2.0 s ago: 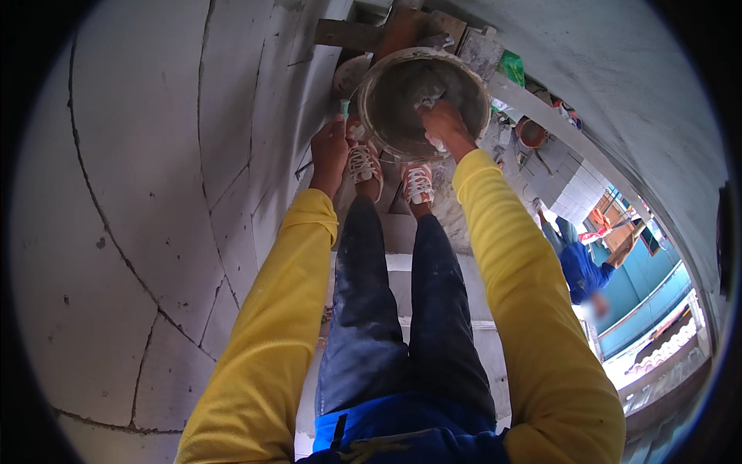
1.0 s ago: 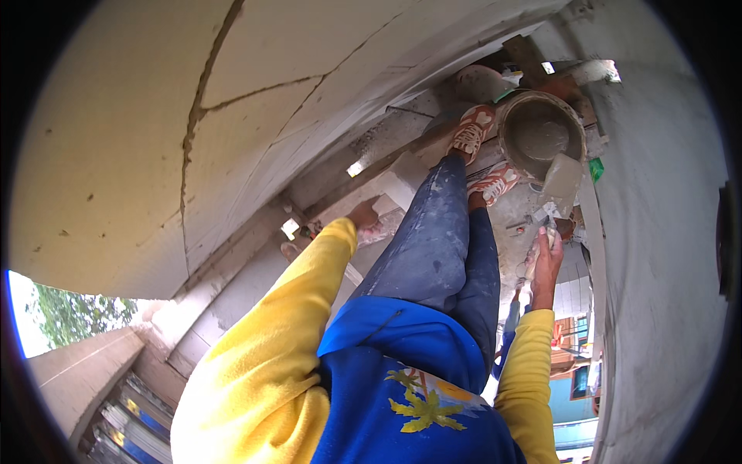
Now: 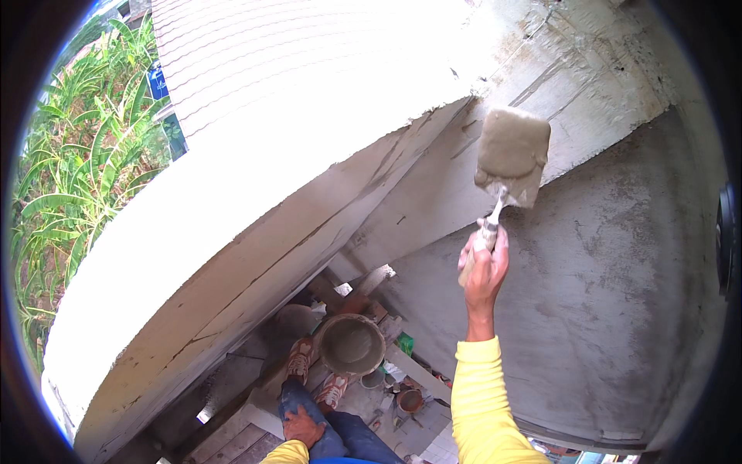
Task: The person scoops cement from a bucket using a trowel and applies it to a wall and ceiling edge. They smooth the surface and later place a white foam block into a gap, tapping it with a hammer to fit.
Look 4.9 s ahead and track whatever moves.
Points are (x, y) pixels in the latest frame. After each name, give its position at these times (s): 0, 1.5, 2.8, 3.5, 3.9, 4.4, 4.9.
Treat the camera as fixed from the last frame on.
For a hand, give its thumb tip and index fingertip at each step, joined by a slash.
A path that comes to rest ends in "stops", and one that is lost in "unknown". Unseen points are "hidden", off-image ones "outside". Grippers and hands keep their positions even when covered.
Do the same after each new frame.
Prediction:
steel trowel with wooden handle: (506, 183) (508, 76) (584, 315) (582, 371) (572, 387) (587, 346) (486, 92)
thin white guide string: hidden hidden hidden (644, 124) (648, 112) (605, 156) (605, 156)
left hand: (326, 426)/(296, 406) (327, 408)/(305, 396) (526, 134)/(521, 108) (612, 133)/(608, 138) (637, 126)/(639, 139) (468, 277)/(457, 252) (338, 413)/(315, 393)
right hand: (479, 243)/(480, 224) (513, 130)/(527, 115) (556, 365)/(553, 354) (549, 405)/(549, 398) (540, 420)/(541, 413) (554, 399)/(557, 382) (493, 155)/(505, 131)

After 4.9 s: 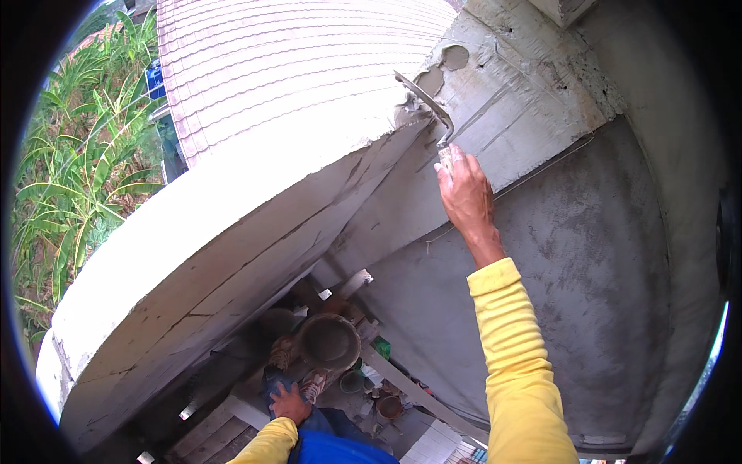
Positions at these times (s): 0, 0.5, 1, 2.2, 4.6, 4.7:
steel trowel with wooden handle: (438, 114) (479, 94) (469, 96) (457, 90) (413, 295) (394, 312)
right hand: (443, 167)/(455, 146) (478, 134)/(480, 131) (464, 122)/(464, 124) (468, 123)/(482, 115) (398, 327)/(406, 321) (384, 340)/(394, 333)

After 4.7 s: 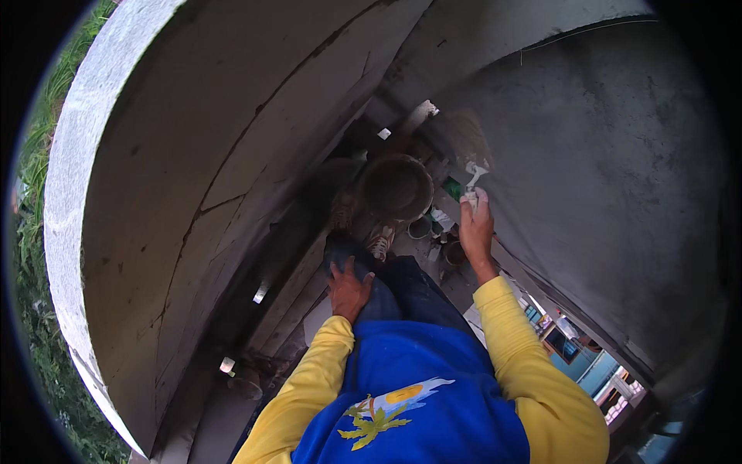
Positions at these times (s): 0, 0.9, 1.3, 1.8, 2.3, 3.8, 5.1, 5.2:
steel trowel with wooden handle: (473, 162) (404, 221) (460, 177) hidden outside (378, 191) (442, 167) (475, 100)
left hand: (369, 281)/(347, 262) (359, 317)/(342, 298) (347, 305)/(326, 288) (284, 324)/(276, 319) (258, 333)/(256, 328) (296, 348)/(285, 337) (269, 344)/(258, 334) (259, 345)/(251, 336)
right hand: (464, 197)/(473, 189) (406, 236)/(414, 236) (463, 218)/(461, 214) outside outside (386, 229)/(390, 221) (432, 223)/(438, 210) (459, 185)/(475, 165)

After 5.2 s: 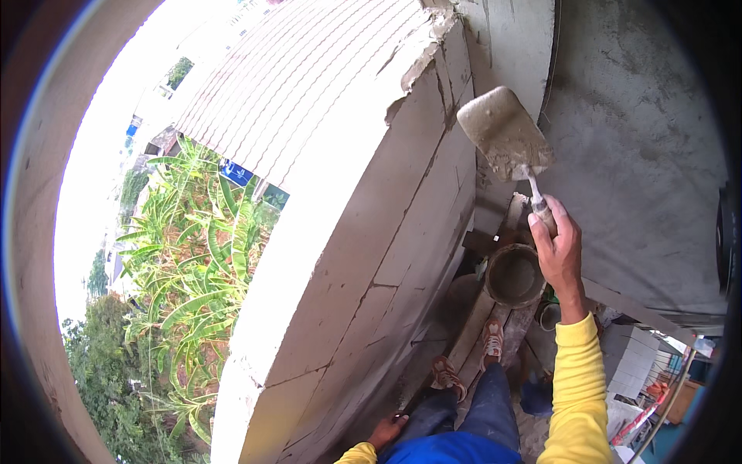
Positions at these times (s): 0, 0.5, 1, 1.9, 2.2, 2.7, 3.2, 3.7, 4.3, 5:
steel trowel with wooden handle: (518, 158) (413, 58) (417, 126) (400, 223) (509, 299) (516, 280) (520, 268) (388, 115) (437, 106) (386, 225)
left hand: (408, 417)/(400, 412) (386, 439)/(383, 435) (388, 433)/(383, 428) (409, 430)/(404, 426) (442, 439)/(421, 432) (462, 433)/(427, 416) (442, 426)/(419, 415) (407, 430)/(401, 424) (396, 432)/(394, 428) (390, 428)/(386, 424)
right hand: (534, 217)/(540, 200) (469, 69)/(453, 61) (443, 180)/(448, 153) (437, 259)/(425, 264) (509, 313)/(512, 317) (513, 287)/(516, 291) (524, 295)/(522, 295) (456, 140)/(443, 116) (472, 161)/(472, 133) (425, 270)/(408, 278)

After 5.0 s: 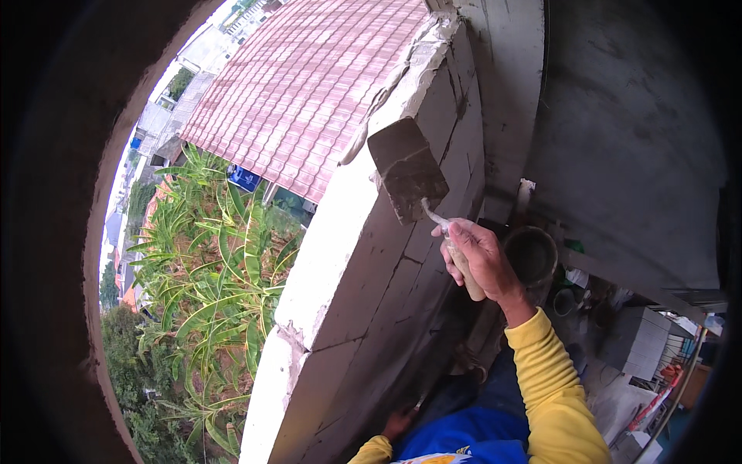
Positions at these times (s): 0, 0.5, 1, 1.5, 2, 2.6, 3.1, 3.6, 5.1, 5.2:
steel trowel with wooden handle: (419, 194) (476, 317) (501, 338) (543, 329) (552, 336) (546, 337) (540, 329) (544, 331) (535, 273) (534, 265)
left hand: (419, 408)/(414, 405) (421, 412)/(417, 411) (427, 395)/(420, 386) (463, 363)/(455, 348) (480, 362)/(475, 347) (479, 334)/(477, 317) (476, 344)/(474, 331) (471, 349)/(471, 343) (488, 359)/(473, 338) (487, 358)/(472, 338)
right hand: (455, 228)/(439, 240) (474, 337)/(477, 344) (488, 355)/(493, 361) (531, 341)/(530, 346) (540, 339)/(538, 347) (532, 338)/(531, 346) (534, 336)/(533, 343) (535, 337)/(534, 346) (533, 282)/(538, 287) (532, 272)/(537, 276)

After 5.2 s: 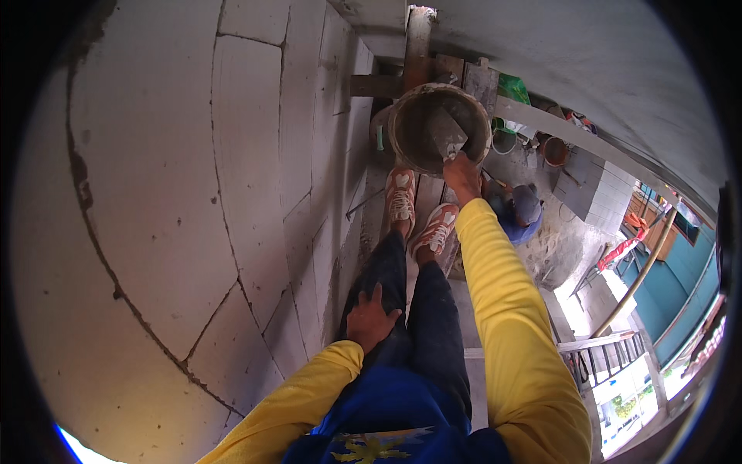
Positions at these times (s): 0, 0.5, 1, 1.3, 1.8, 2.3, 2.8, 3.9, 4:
steel trowel with wooden handle: (450, 144) (445, 138) (428, 165) hidden hidden (144, 375) (158, 427) (457, 313) (456, 314)
left hand: (400, 314)/(376, 284) (406, 310)/(382, 283) (422, 305)/(401, 285) (422, 297)/(410, 280) (425, 294)/(412, 281) (429, 298)/(413, 285) (429, 301)/(410, 282) (406, 318)/(386, 294) (405, 318)/(385, 293)
right hand: (448, 159)/(457, 159) (445, 151)/(456, 154) (449, 256)/(446, 227) unknown

